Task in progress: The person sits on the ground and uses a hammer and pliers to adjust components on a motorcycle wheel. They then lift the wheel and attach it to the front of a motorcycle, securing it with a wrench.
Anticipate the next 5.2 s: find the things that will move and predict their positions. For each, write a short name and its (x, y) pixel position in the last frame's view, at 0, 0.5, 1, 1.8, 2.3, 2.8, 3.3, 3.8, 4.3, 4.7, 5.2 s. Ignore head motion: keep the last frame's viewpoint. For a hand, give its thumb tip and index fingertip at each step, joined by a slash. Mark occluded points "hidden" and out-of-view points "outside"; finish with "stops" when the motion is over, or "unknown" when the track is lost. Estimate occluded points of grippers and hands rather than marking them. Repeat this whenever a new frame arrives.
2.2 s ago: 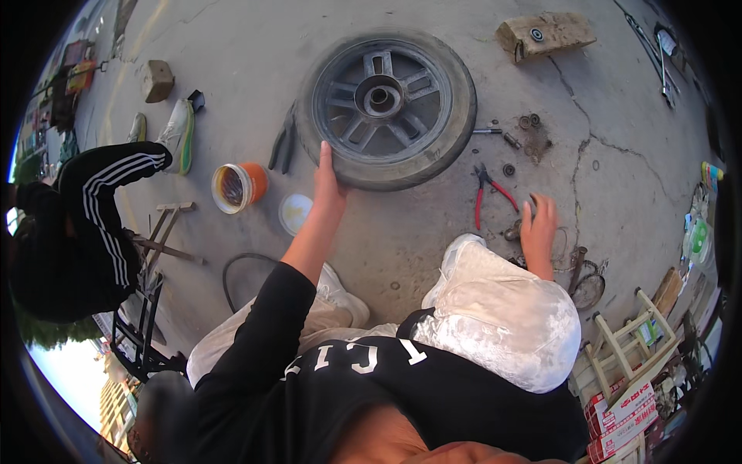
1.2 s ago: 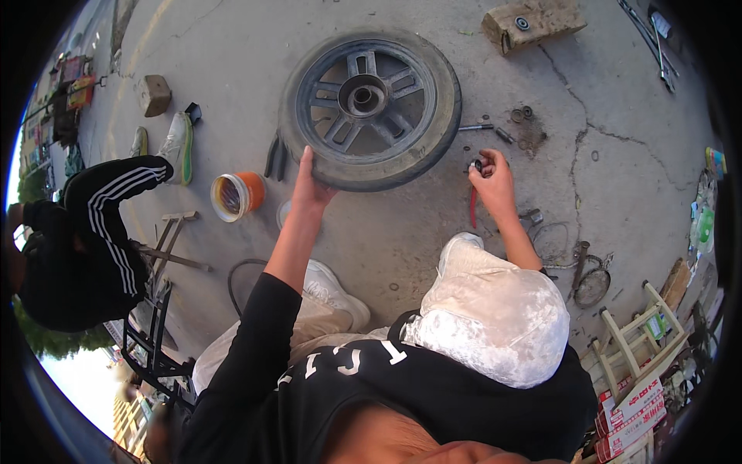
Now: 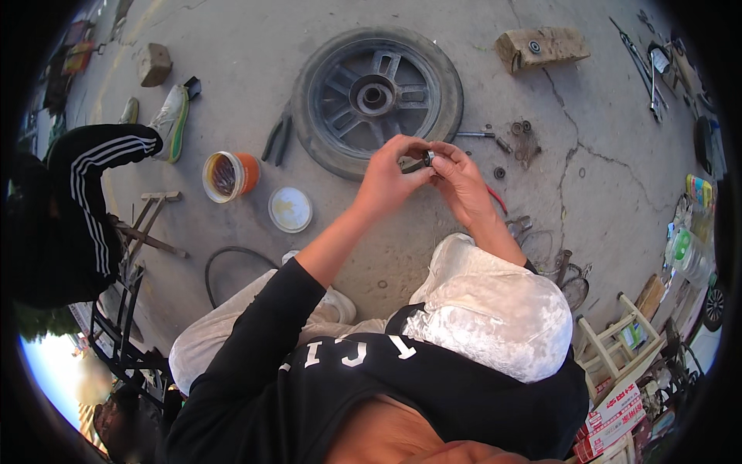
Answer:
ball-peen hammer: (518, 230) (518, 230) (518, 230) (515, 238) (515, 239) (516, 236) (515, 183) (389, 115) (357, 104) (350, 93) (362, 96)
steel ball bearing: (428, 158) (388, 129) (388, 119) (368, 94) (375, 95) (376, 95) (372, 96) (365, 98) stops
left hand: (429, 170)/(426, 145) (375, 133)/(375, 122) (368, 120)/(369, 113) (369, 102)/(363, 88) (374, 105)/(372, 89) (374, 105)/(372, 90) (374, 104)/(371, 87) (323, 113)/(284, 100) (335, 114)/(296, 99) stops
right hand: (440, 158)/(433, 144) (515, 216)/(547, 207) (567, 195)/(577, 194) (511, 248)/(522, 239) (506, 251)/(518, 240) (509, 245)/(518, 241) (503, 190)/(501, 187) (405, 118)/(415, 129) (388, 101)/(406, 120) (388, 88)/(405, 109) (386, 86)/(408, 107)

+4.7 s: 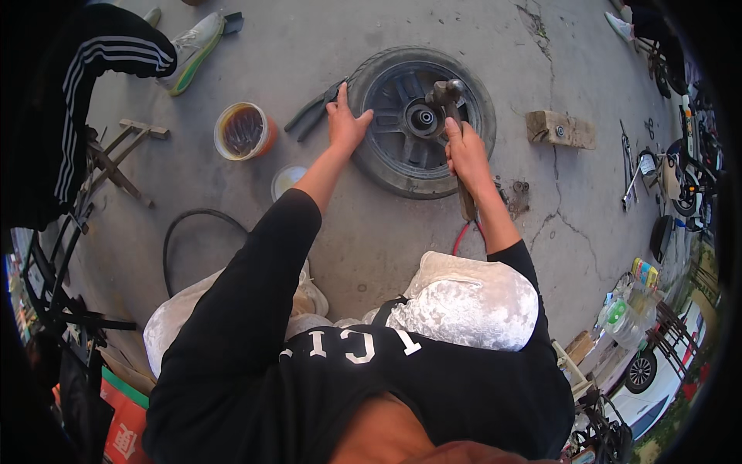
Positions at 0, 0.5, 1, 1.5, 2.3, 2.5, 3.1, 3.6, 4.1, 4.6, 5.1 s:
ball-peen hammer: (453, 119) (448, 122) (449, 130) (459, 120) (441, 122) (443, 128) (450, 114) (440, 134) (453, 139) (452, 126) (444, 126)
right hand: (449, 118)/(448, 140) (442, 114)/(447, 138) (439, 132)/(449, 138) (454, 121)/(455, 141) (436, 120)/(442, 139) (438, 128)/(442, 152) (443, 109)/(446, 134) (437, 131)/(444, 147) (453, 133)/(455, 145) (445, 121)/(458, 133) (436, 126)/(444, 138)

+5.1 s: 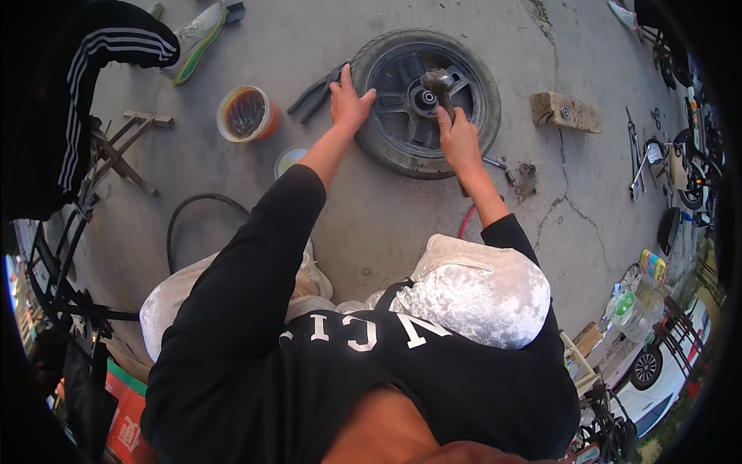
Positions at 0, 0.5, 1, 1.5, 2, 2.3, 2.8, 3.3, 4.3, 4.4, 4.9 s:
motorcycle wheel: (425, 102) (425, 102) (425, 102) (425, 102) (425, 102) (425, 102) (417, 105) (427, 101) (395, 165) (391, 168) (386, 162)
ball-peen hammer: (445, 104) (450, 104) (457, 105) (447, 100) (455, 103) (488, 128) (555, 229) (545, 240) stops
left hand: (374, 90)/(343, 63) (376, 93)/(346, 66) (374, 87)/(345, 59) (373, 90)/(346, 61) (367, 90)/(340, 62) (355, 78)/(327, 60) (341, 48)/(330, 65) (344, 36)/(344, 56) (318, 107)/(321, 126) (322, 113)/(321, 128) (316, 107)/(322, 124)
right hand: (438, 106)/(446, 119) (445, 105)/(451, 120) (451, 108)/(455, 125) (440, 97)/(449, 113) (441, 106)/(448, 119) (467, 128)/(458, 146) (541, 218)/(550, 222) (484, 109)/(483, 119) (483, 163)/(467, 162) (472, 167)/(468, 165) (478, 157)/(481, 153)

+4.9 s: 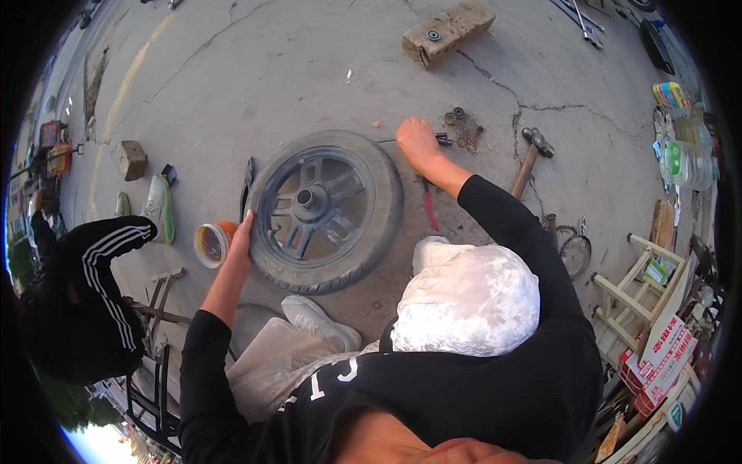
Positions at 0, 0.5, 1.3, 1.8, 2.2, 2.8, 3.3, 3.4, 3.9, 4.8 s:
motorcycle wheel: (323, 211) (332, 188) (334, 170) stops
long steel rod: (400, 139) (545, 189) (535, 185) stops
short metal spacer sleeve: (444, 140) (444, 140) (425, 120) (410, 148) (406, 165) (389, 169) (390, 173) (390, 172) (387, 173) (318, 168)
left hand: (250, 209)/(266, 216) (263, 193)/(259, 198) (272, 154)/(266, 149) (406, 155)/(405, 153) (403, 165)/(403, 162) (386, 169)/(391, 168) (385, 172)/(391, 171) (385, 172)/(391, 170) (383, 173)/(391, 173) (317, 173)/(314, 165)
right hand: (405, 141)/(406, 136) (541, 191)/(549, 190) (439, 117)/(431, 109) (423, 147)/(421, 135) (417, 158)/(411, 149) (397, 177)/(395, 157) (397, 181)/(394, 162) (397, 181)/(394, 162) (392, 182)/(390, 162) (400, 178)/(396, 168)

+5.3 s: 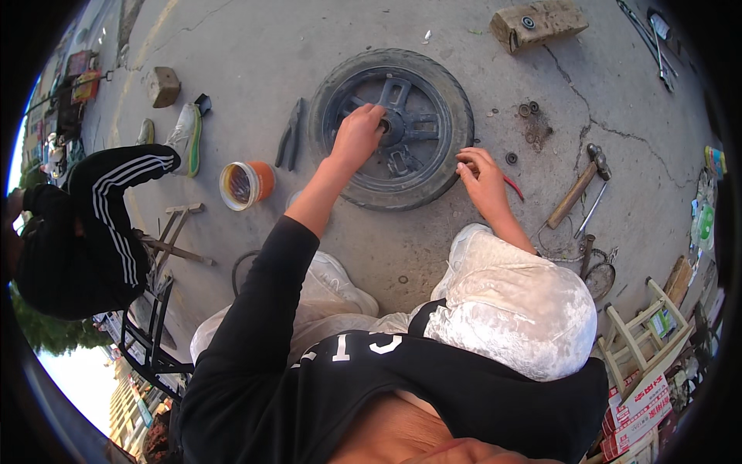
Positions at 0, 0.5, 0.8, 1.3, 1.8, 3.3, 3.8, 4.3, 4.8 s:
ball-peen hammer: (581, 184) (581, 184) (581, 184) (581, 184) (581, 184) (581, 184) (581, 184) (592, 179) (398, 151)
steel ball bearing: (527, 22) (527, 22) (527, 22) (527, 25) (411, 86) (381, 127) stops
left hand: (381, 128)/(384, 113) (368, 126)/(371, 119) (366, 120)/(368, 113) (342, 124)/(332, 122) (330, 131)/(315, 122) (383, 126)/(383, 124) (353, 123)/(356, 119) (322, 112)/(337, 112) (342, 127)/(315, 104)
right hand: (461, 166)/(459, 158) (459, 167)/(456, 160) (482, 147)/(480, 140) (519, 27)/(538, 24) (418, 94)/(425, 79) (394, 136)/(387, 117) (556, 165)/(584, 165) (581, 177)/(585, 185) (442, 161)/(450, 167)

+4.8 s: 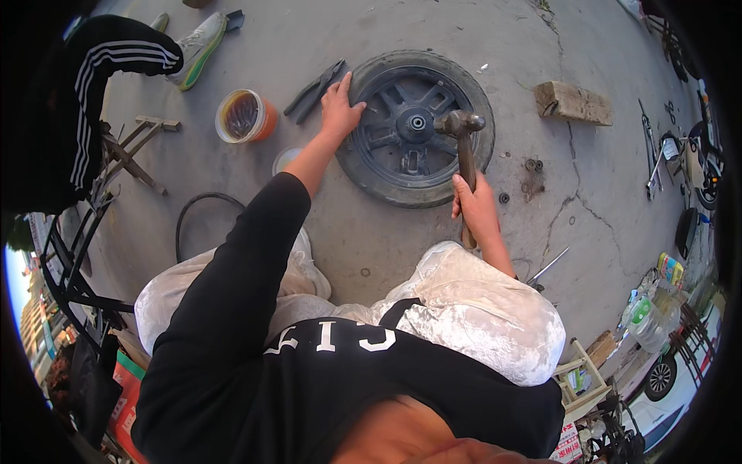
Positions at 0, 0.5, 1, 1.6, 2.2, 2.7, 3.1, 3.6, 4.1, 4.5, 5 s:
ball-peen hammer: (465, 154) (358, 125) (343, 110) (328, 124) (424, 78) (502, 129) (507, 166) (505, 174) (466, 150) (452, 148) (405, 137)
steel ball bearing: (417, 122) (417, 122) (417, 122) (417, 122) (411, 97) (405, 77) (414, 121) stops
left hand: (364, 106)/(351, 73) (367, 107)/(358, 74) (369, 107)/(359, 74) (365, 105)/(357, 74) (385, 83)/(401, 73) (401, 88)/(405, 77) (412, 131)/(416, 116) (409, 130)/(415, 118) (408, 131)/(416, 115) (410, 131)/(418, 116) (395, 120)/(388, 104)
right hand: (457, 177)/(458, 184) (441, 166)/(450, 164) (443, 146)/(451, 148) (453, 160)/(455, 170) (473, 176)/(465, 185) (480, 183)/(469, 190) (472, 186)/(461, 193) (463, 187)/(457, 196) (442, 168)/(446, 171) (443, 168)/(449, 170) (438, 151)/(447, 148)

